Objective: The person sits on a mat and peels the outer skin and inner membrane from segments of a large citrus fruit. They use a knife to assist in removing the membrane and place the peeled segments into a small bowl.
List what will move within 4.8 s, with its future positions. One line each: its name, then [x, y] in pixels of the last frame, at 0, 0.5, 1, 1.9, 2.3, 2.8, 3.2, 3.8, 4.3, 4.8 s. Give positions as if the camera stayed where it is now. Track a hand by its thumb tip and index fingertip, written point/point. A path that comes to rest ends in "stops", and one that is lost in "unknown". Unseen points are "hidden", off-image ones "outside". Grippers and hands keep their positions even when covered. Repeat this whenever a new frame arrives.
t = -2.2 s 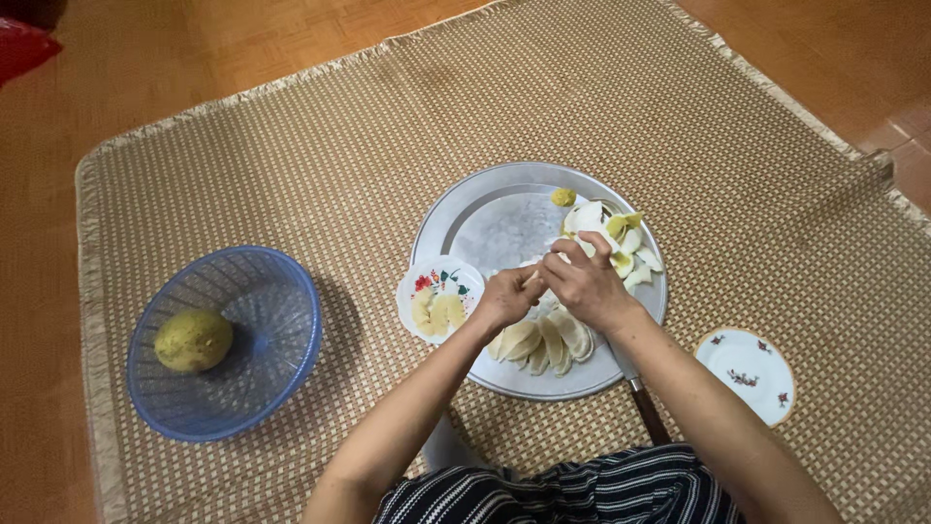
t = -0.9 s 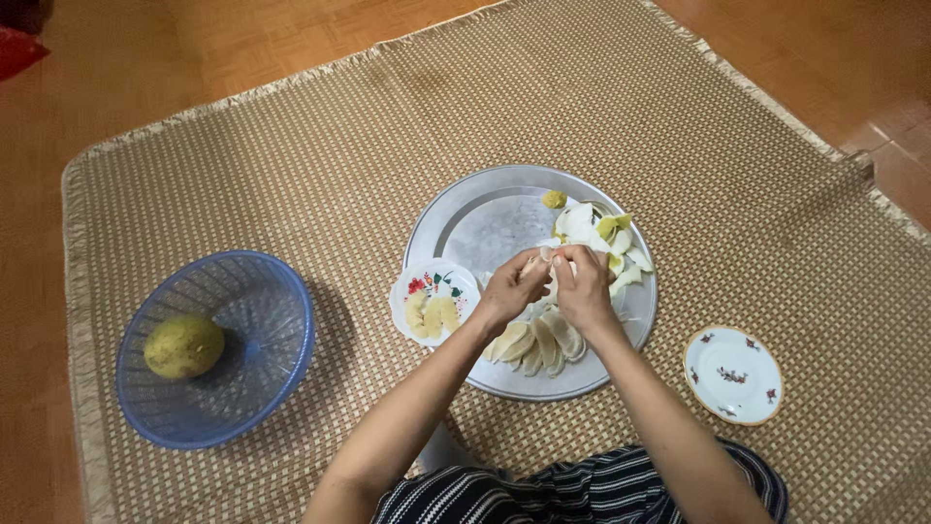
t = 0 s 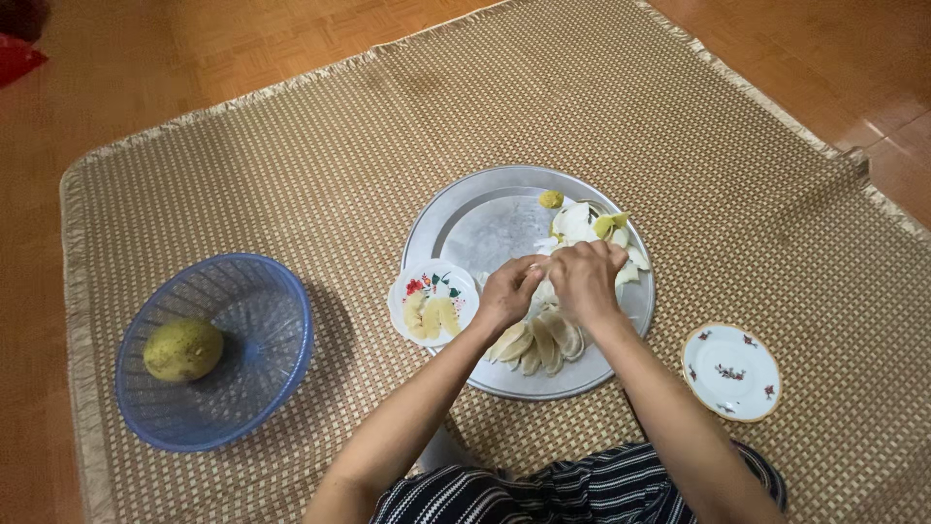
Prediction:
peeled pomelo segment: [541, 279] [521, 277] [503, 267] [539, 265] [530, 259] [535, 253] [535, 257] [536, 259] stops
left hand: [541, 273]/[543, 260] [529, 256]/[539, 253] [505, 245]/[510, 242] [534, 265]/[535, 264] [522, 257]/[522, 259] [527, 253]/[526, 253] [525, 256]/[528, 257] [528, 260]/[530, 258] stops
right hand: [556, 269]/[557, 261] [551, 271]/[549, 266] [580, 268]/[579, 259] [548, 263]/[546, 264] [560, 263]/[557, 254] [536, 272]/[541, 259] [549, 268]/[546, 263] [545, 266]/[542, 263] [569, 273]/[566, 267] [560, 273]/[564, 270]

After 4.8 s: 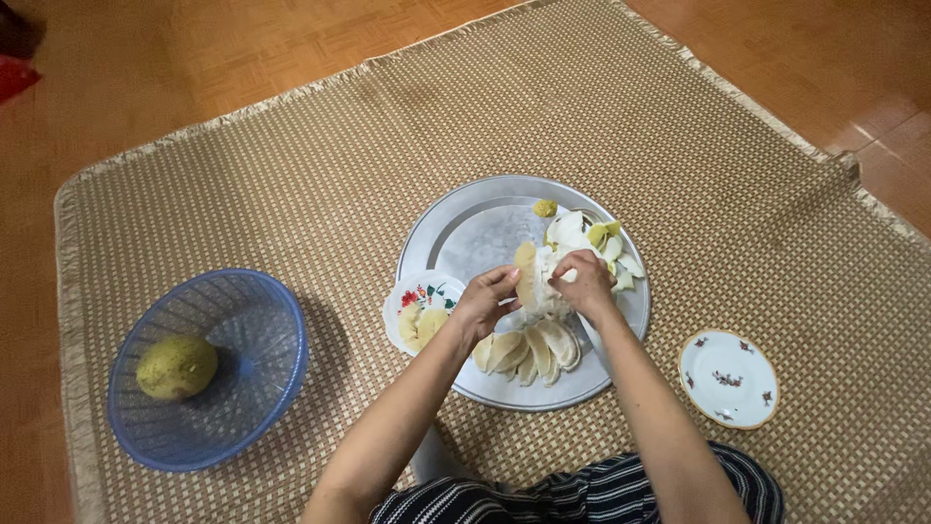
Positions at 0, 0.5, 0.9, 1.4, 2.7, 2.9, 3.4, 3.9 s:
peeled pomelo segment: [525, 274] [531, 281] [538, 291] [533, 291] [517, 273] [521, 268] [521, 272] [513, 281]
left hand: [516, 272]/[523, 272] [524, 279]/[529, 262] [526, 284]/[538, 277] [537, 267]/[538, 263] [503, 252]/[525, 261] [524, 261]/[533, 267] [516, 260]/[533, 273] [500, 262]/[532, 268]
right hand: [553, 280]/[557, 276] [543, 274]/[541, 243] [555, 266]/[547, 263] [546, 274]/[544, 273] [530, 299]/[536, 299] [530, 308]/[536, 301] [546, 299]/[555, 296] [578, 273]/[583, 267]

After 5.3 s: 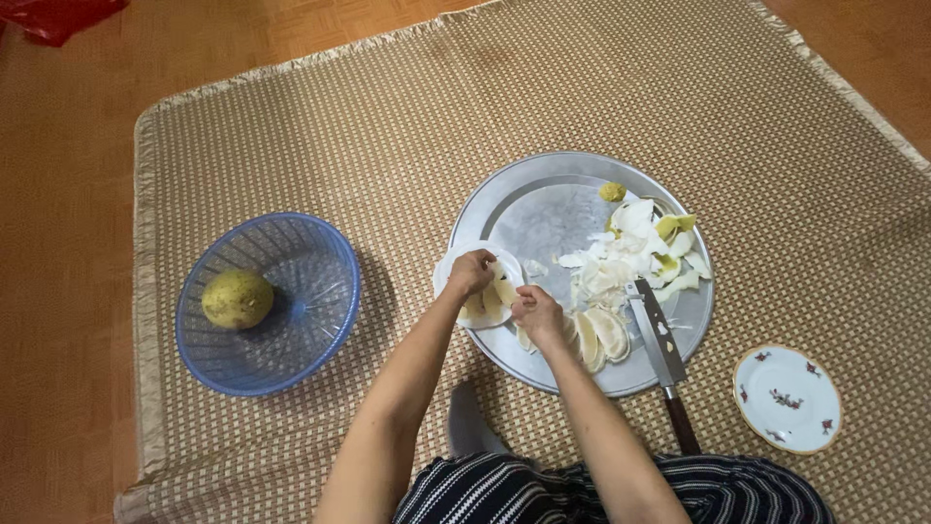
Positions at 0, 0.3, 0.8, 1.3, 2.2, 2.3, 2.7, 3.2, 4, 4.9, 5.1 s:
pomelo segment with white membrane: hidden hidden hidden hidden [587, 328] [582, 331] [561, 303] [568, 273] [573, 266] [575, 285] [568, 282]
knife with brown wooden handle: [666, 378] [666, 378] [666, 378] [666, 378] [666, 378] [666, 378] [662, 375] [637, 345] [607, 356] [614, 334] [649, 325]
small white bowl with red flower pattern: [479, 284] [480, 285] [477, 285] [467, 299] stops
left hand: [492, 273]/[493, 261] [483, 275]/[483, 267] [495, 308]/[493, 294] [486, 314]/[486, 294] [582, 323]/[584, 328] [581, 312]/[582, 322] [559, 306]/[564, 303] [563, 274]/[571, 265] [565, 268]/[573, 259] [575, 274]/[586, 267] [568, 266]/[580, 262]
right hand: [512, 307]/[516, 291] [517, 308]/[514, 299] [521, 296]/[518, 287] [566, 291]/[562, 284] [588, 332]/[605, 320] [578, 336]/[588, 318] [634, 346]/[670, 329] [632, 313]/[648, 289] [572, 328]/[595, 285] [582, 307]/[598, 259] [638, 271]/[627, 283]

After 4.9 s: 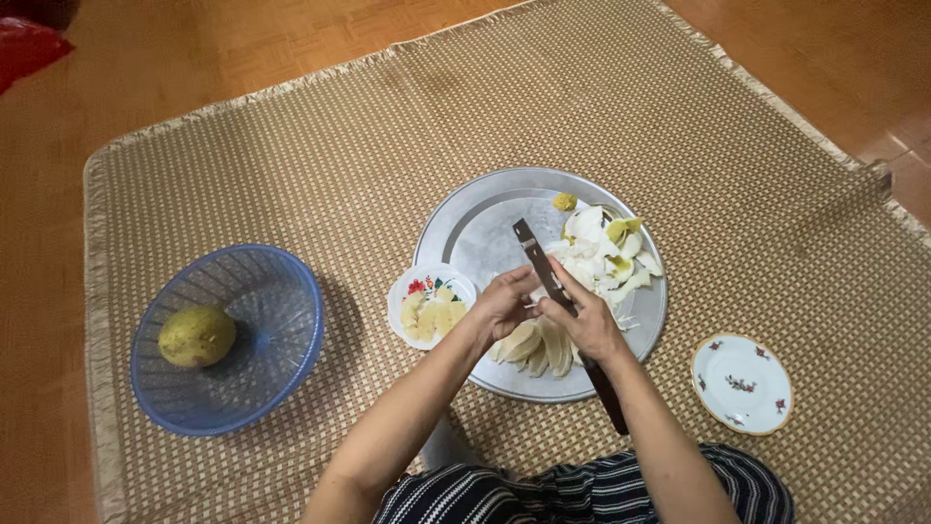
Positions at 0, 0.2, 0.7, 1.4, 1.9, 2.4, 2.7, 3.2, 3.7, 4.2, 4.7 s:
pomelo segment with white membrane: [537, 287] [530, 285] [530, 268] [526, 288] [520, 285] [515, 279] [525, 295] [531, 301] [513, 289] [520, 303] [525, 296]
knife with brown wooden handle: [570, 326] [604, 316] [575, 343] [592, 329] [604, 334] [579, 355] [563, 326] [577, 335] [579, 349] [565, 319] [571, 330]
left hand: [536, 276]/[546, 269] [528, 269]/[539, 264] [521, 275]/[530, 259] [529, 267]/[540, 262] [522, 262]/[535, 258] [513, 257]/[518, 258] [528, 268]/[536, 266] [540, 273]/[546, 277] [517, 259]/[527, 262] [529, 270]/[538, 268] [525, 262]/[538, 267]
right hand: [542, 305]/[553, 259] [591, 268]/[585, 281] [542, 329]/[557, 271] [582, 296]/[560, 295] [573, 300]/[599, 266] [544, 345]/[556, 284] [527, 319]/[547, 256] [565, 297]/[548, 268] [544, 341]/[563, 281] [533, 317]/[544, 265] [581, 279]/[550, 292]

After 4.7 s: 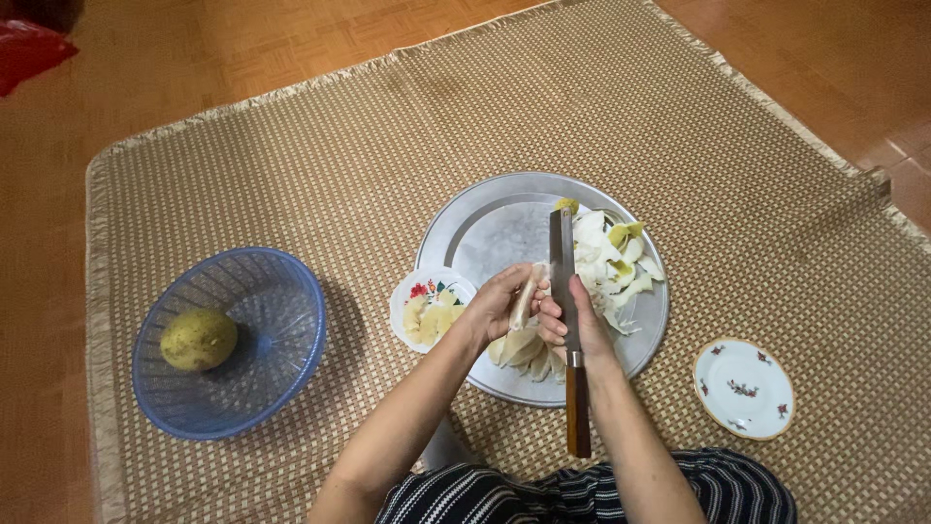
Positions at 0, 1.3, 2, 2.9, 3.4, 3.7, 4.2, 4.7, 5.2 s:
pomelo segment with white membrane: [525, 298] [530, 310] [534, 280] [543, 276] [540, 272] [541, 274] [542, 269] [542, 273] [536, 273]
knife with brown wooden handle: [570, 332] [617, 361] [625, 367] stops
left hand: [525, 265]/[538, 270] [530, 275]/[546, 270] [533, 264]/[526, 242] [548, 291]/[540, 254] [538, 281]/[531, 252] [543, 286]/[532, 252] [546, 285]/[538, 247] [542, 281]/[540, 252] [546, 281]/[547, 271]
right hand: [580, 282]/[550, 295] [583, 336]/[602, 296] [543, 309]/[550, 289] [558, 304]/[562, 304] [558, 302]/[557, 289] [556, 300]/[556, 294] [559, 298]/[559, 290] [557, 296]/[560, 292] [567, 286]/[572, 277]

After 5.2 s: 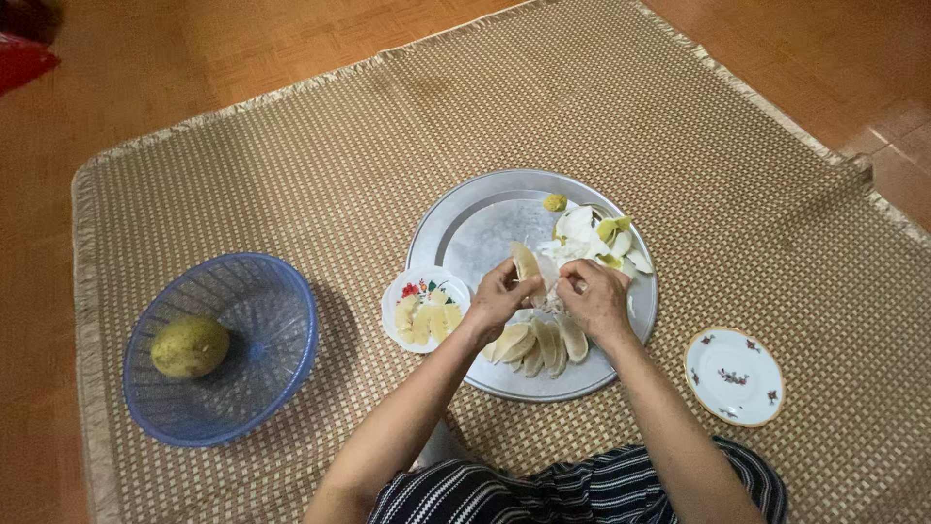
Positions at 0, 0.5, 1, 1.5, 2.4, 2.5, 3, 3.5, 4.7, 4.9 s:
pomelo segment with white membrane: [528, 271] [524, 272] [516, 266] [497, 262] [499, 264] [503, 265] [501, 265] [508, 267] [534, 270] [540, 278]
left hand: [538, 278]/[539, 268] [537, 276]/[536, 268] [523, 265]/[517, 251] [508, 256]/[496, 249] [505, 254]/[505, 257] [513, 257]/[511, 256] [517, 261]/[516, 258] [525, 265]/[527, 268] [535, 286]/[528, 275] [536, 286]/[531, 272]
right hand: [559, 283]/[564, 273] [544, 267]/[543, 266] [561, 257]/[553, 254] [527, 282]/[533, 272] [558, 281]/[549, 276] [532, 289]/[542, 274] [526, 304]/[534, 301] [561, 291]/[561, 277] [586, 277]/[589, 253] [572, 268]/[572, 250]

